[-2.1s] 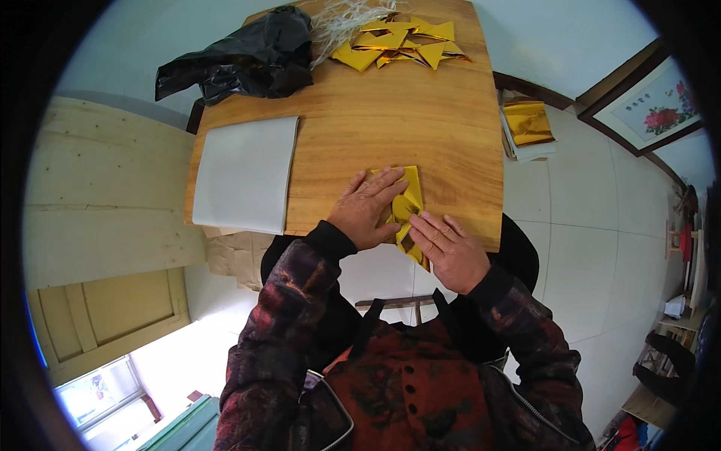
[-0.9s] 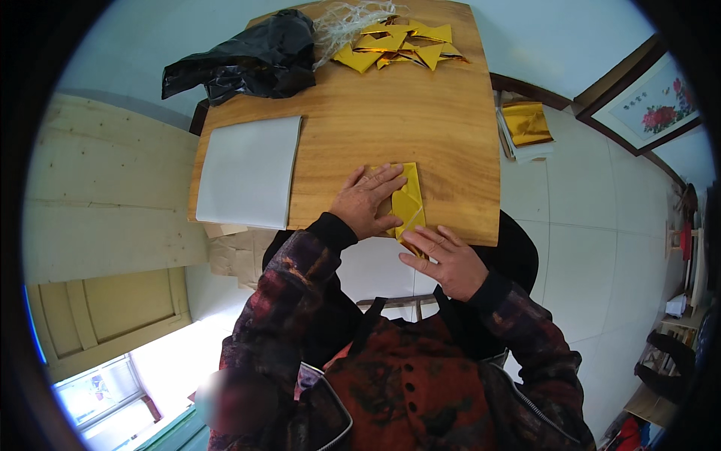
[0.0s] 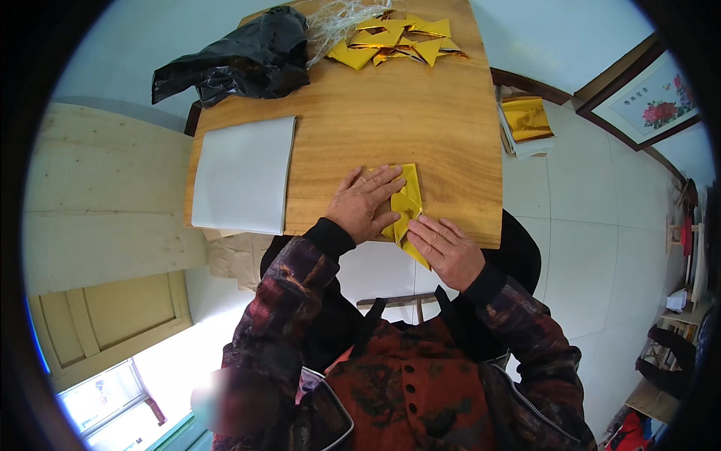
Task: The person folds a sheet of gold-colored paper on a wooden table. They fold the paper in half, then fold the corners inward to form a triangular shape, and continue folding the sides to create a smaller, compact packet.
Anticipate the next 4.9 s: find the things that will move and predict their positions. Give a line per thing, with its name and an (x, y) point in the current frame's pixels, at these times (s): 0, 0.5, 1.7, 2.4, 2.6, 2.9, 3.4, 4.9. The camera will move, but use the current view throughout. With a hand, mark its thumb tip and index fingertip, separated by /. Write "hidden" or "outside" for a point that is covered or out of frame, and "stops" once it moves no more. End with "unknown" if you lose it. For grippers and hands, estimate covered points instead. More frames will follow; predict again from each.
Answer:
left hand: (392, 219)/(402, 181) (391, 228)/(403, 183) (383, 219)/(407, 185) (391, 220)/(406, 185) (392, 225)/(407, 186) (401, 228)/(409, 186) (414, 239)/(411, 186) (403, 235)/(408, 187)
right hand: (426, 254)/(413, 234) (422, 240)/(416, 231) (417, 197)/(423, 194) (434, 233)/(423, 219) (427, 242)/(420, 233) (438, 245)/(431, 236) (435, 255)/(425, 225) (445, 244)/(435, 234)

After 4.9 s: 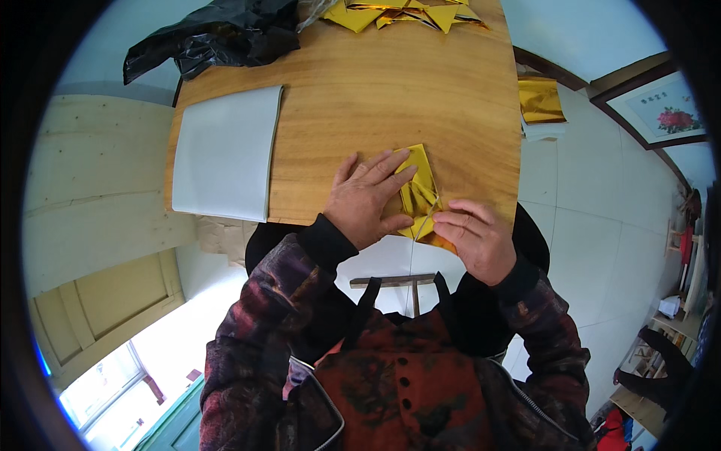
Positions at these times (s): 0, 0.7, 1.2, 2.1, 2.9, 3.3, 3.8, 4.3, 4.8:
gold foil paper sheet: (418, 193) (416, 186) (417, 186) (415, 188) (417, 178) (424, 189) (424, 187) (424, 186) (421, 177)
left hand: (403, 222)/(411, 169) (391, 222)/(413, 170) (387, 222)/(415, 169) (394, 204)/(419, 180) (399, 202)/(421, 178) (399, 201)/(420, 178) unknown
right hand: (449, 237)/(439, 226) (439, 192)/(446, 196) (434, 195)/(445, 194) (431, 192)/(443, 193) (413, 248)/(412, 206) (449, 213)/(454, 200) (443, 198)/(446, 212) (443, 201)/(454, 200) (412, 255)/(417, 199)

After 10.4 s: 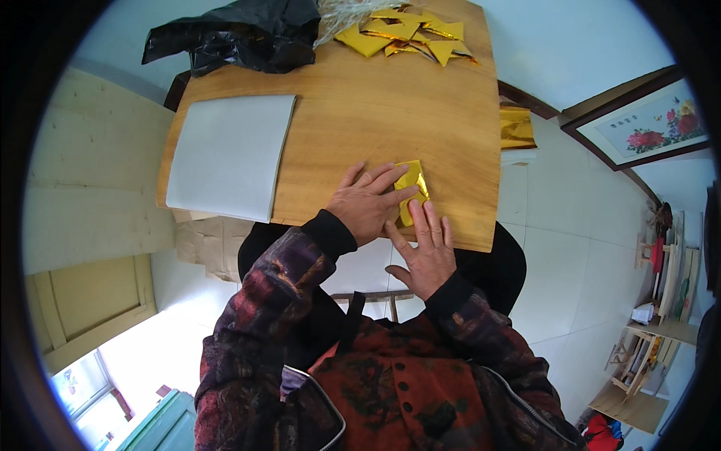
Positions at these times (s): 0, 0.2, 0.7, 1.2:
left hand: (392, 220)/(415, 188) (389, 212)/(409, 187) (385, 207)/(403, 187) (388, 205)/(406, 186)
right hand: (389, 270)/(386, 225) (392, 269)/(398, 222) (378, 270)/(389, 221) (393, 264)/(406, 216)

